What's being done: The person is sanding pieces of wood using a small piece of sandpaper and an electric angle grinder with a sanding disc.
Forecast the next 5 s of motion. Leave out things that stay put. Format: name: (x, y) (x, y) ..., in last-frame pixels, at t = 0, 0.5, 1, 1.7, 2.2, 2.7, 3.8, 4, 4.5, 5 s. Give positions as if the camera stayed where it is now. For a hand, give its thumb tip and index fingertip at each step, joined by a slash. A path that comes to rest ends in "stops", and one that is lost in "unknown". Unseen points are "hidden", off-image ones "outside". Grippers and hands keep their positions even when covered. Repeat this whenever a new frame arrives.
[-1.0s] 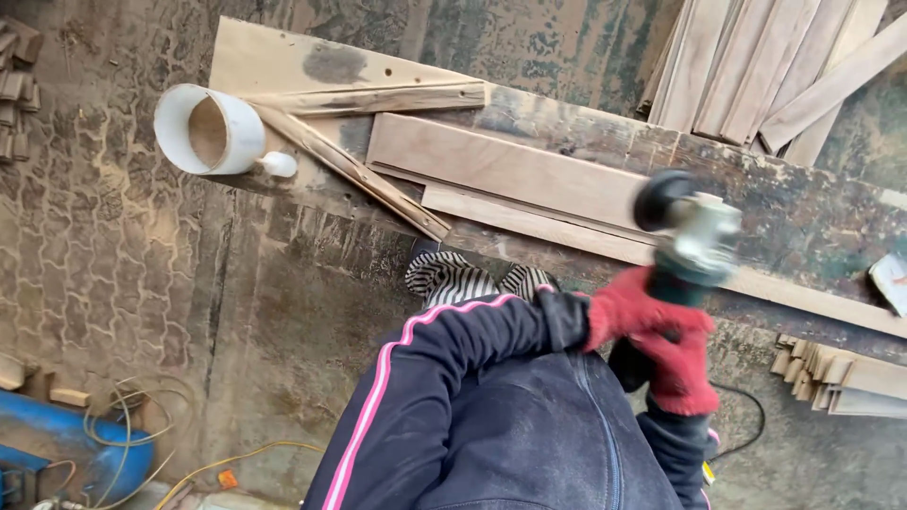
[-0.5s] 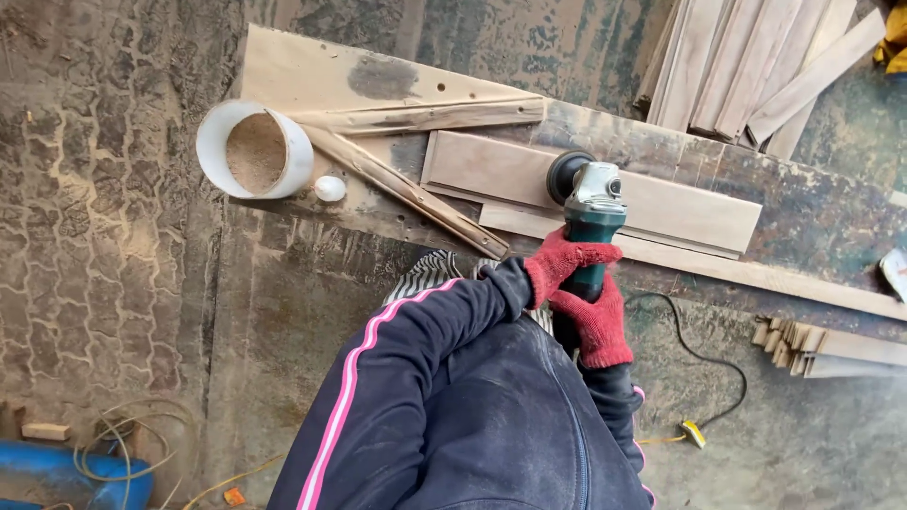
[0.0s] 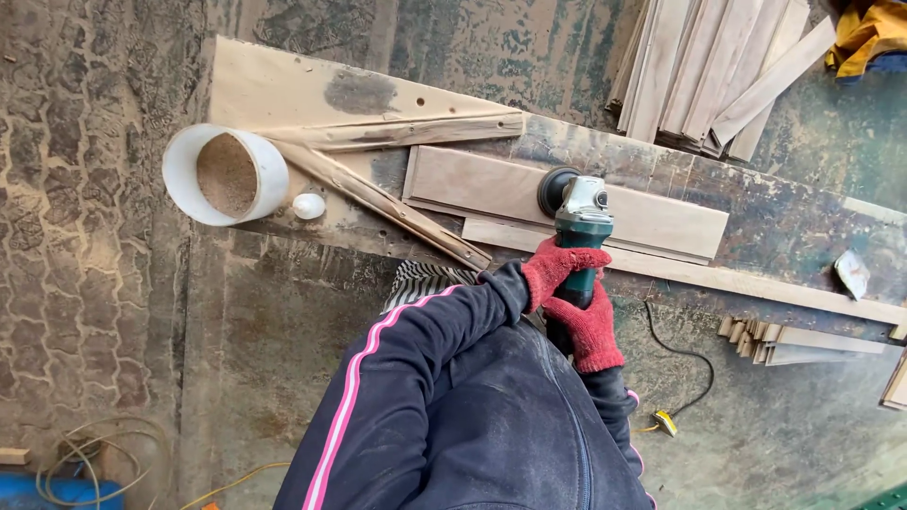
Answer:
green and silver angle grinder: (581, 232) (581, 220) (565, 211) (497, 193) (480, 194) (572, 230) (580, 213) (607, 220) (560, 216) (546, 211)
left hand: (608, 261)/(592, 249) (610, 244)/(594, 235) (589, 233)/(579, 227) (522, 208)/(519, 206) (510, 207)/(507, 206) (595, 257)/(584, 248) (613, 227)/(599, 223) (633, 242)/(619, 234) (586, 232)/(574, 228) (570, 228)/(560, 223)
right hand: (536, 299)/(565, 288) (540, 292)/(570, 277) (529, 290)/(559, 272) (469, 282)/(502, 259) (455, 282)/(490, 257) (525, 308)/(557, 296) (547, 300)/(574, 282) (558, 304)/(585, 291) (528, 297)/(559, 274) (521, 295)/(549, 273)

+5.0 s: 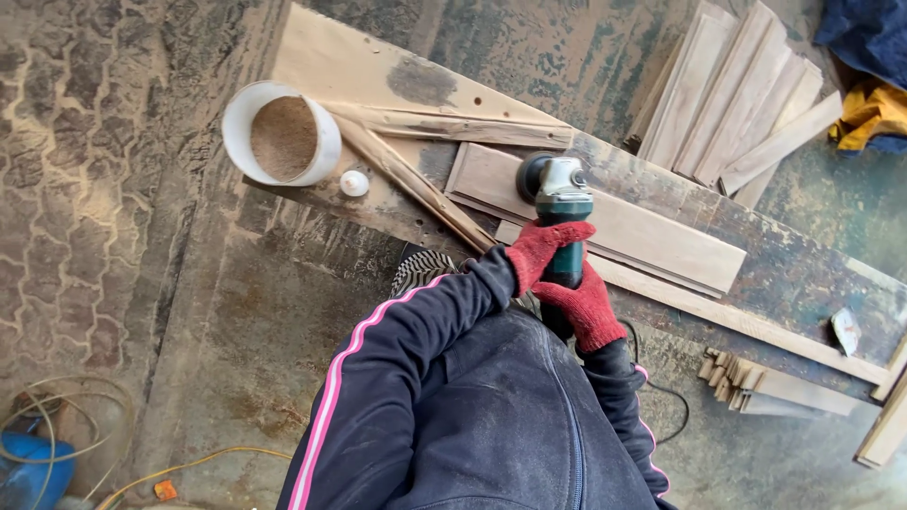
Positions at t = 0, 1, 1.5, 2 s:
green and silver angle grinder: (563, 210) (587, 224) (534, 206) (510, 208)
left hand: (586, 229)/(572, 226) (609, 246)/(594, 242) (565, 223)/(553, 219) (541, 220)/(529, 217)
right hand: (524, 288)/(552, 272) (539, 293)/(565, 284) (507, 286)/(535, 263) (492, 296)/(519, 269)

